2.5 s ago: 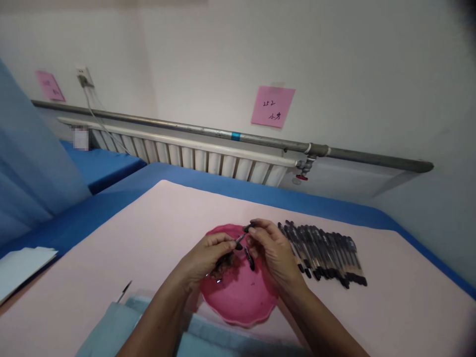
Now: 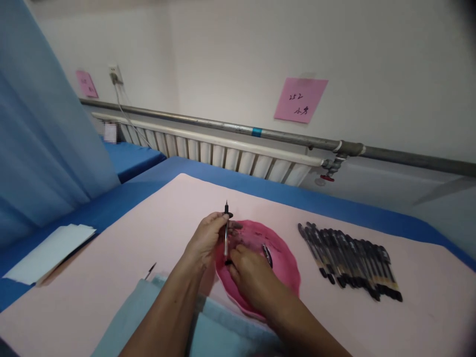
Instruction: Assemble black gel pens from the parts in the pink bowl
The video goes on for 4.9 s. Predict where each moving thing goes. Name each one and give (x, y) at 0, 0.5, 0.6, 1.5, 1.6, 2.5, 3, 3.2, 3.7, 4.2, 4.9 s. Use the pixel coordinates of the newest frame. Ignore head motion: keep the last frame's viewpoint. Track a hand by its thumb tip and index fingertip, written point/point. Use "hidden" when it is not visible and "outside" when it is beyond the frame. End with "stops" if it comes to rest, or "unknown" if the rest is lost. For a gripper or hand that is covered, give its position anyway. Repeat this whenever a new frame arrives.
clear pen barrel with black grip: (226, 234) (221, 221) (222, 221) (230, 223) (231, 223) (231, 222) (233, 226) (236, 225) (218, 219) (243, 236) (259, 245)
small black pen end cap: hidden (236, 243) (237, 242) (247, 240) (248, 241) (251, 239) (250, 243) (251, 242) (224, 240) hidden hidden
left hand: (231, 215)/(230, 217) (220, 207)/(216, 209) (221, 208)/(217, 210) (235, 212)/(226, 217) (235, 212)/(226, 217) (235, 213)/(226, 220) (237, 215)/(228, 222) (240, 216)/(231, 224) (221, 205)/(219, 208) (250, 222)/(250, 235) (267, 233)/(261, 247)
right hand: (232, 263)/(226, 264) (238, 244)/(238, 247) (239, 243)/(238, 245) (244, 242)/(243, 243) (245, 243)/(243, 242) (250, 243)/(246, 247) (251, 243)/(247, 250) (249, 245)/(246, 247) (242, 269)/(231, 276) (269, 226)/(266, 221) (276, 219)/(276, 215)

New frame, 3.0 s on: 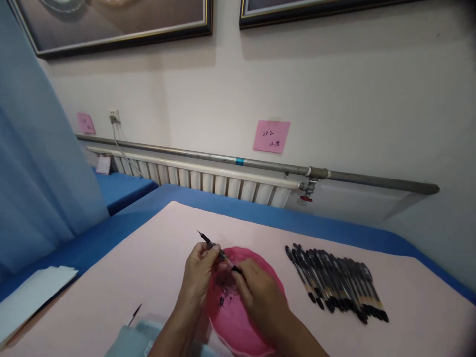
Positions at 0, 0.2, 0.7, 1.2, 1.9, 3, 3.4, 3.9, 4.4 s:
clear pen barrel with black grip: (219, 253) (222, 253) (205, 247) (228, 263) (243, 272) (242, 278) (240, 275) (242, 272) (239, 270)
small black pen end cap: (237, 270) (237, 269) (211, 269) hidden hidden hidden hidden hidden hidden
left hand: (222, 242)/(215, 250) (225, 243)/(217, 252) (207, 233)/(206, 236) (234, 249)/(235, 262) (249, 258)/(246, 274) (250, 258)/(248, 273) (246, 257)/(244, 270) stops
right hand: (237, 270)/(234, 278) (236, 272)/(233, 275) (231, 300)/(220, 309) (252, 251)/(249, 245) (257, 244)/(257, 240) (251, 247)/(254, 257) (250, 247)/(248, 248) (252, 247)/(249, 243) (251, 249)/(249, 244)

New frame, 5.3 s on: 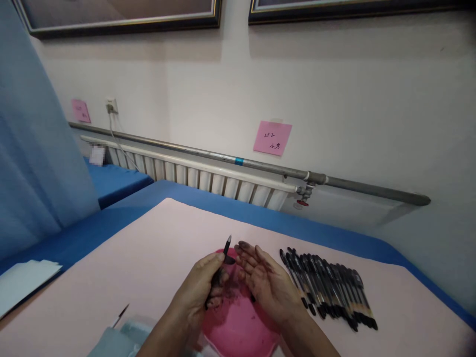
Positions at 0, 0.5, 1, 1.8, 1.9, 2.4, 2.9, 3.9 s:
clear pen barrel with black grip: (218, 274) (214, 270) outside outside outside outside outside hidden
silver pen tip cone: (229, 239) (227, 235) (229, 337) outside outside outside outside hidden
left hand: (226, 250)/(228, 262) (223, 250)/(224, 260) outside outside outside outside outside outside
right hand: (253, 245)/(242, 243) (265, 289)/(248, 276) outside outside outside outside outside outside

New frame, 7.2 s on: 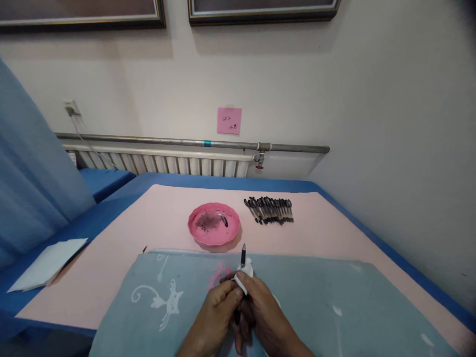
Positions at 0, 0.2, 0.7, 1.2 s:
clear pen barrel with black grip: (241, 279) (241, 283) (251, 241) (210, 203)
small black pen end cap: hidden (235, 316) (226, 253) (220, 214)
silver pen tip cone: (244, 247) (247, 246) (242, 209) (195, 187)
crumpled white tissue: (245, 275) (256, 264) (268, 267) (266, 248)
left hand: (246, 286)/(250, 306) (241, 280)/(245, 299) (256, 237)/(255, 235) (211, 200)/(211, 199)
right hand: (240, 268)/(229, 283) (253, 261)/(239, 268) (259, 260)/(257, 268) (257, 234)/(260, 249)

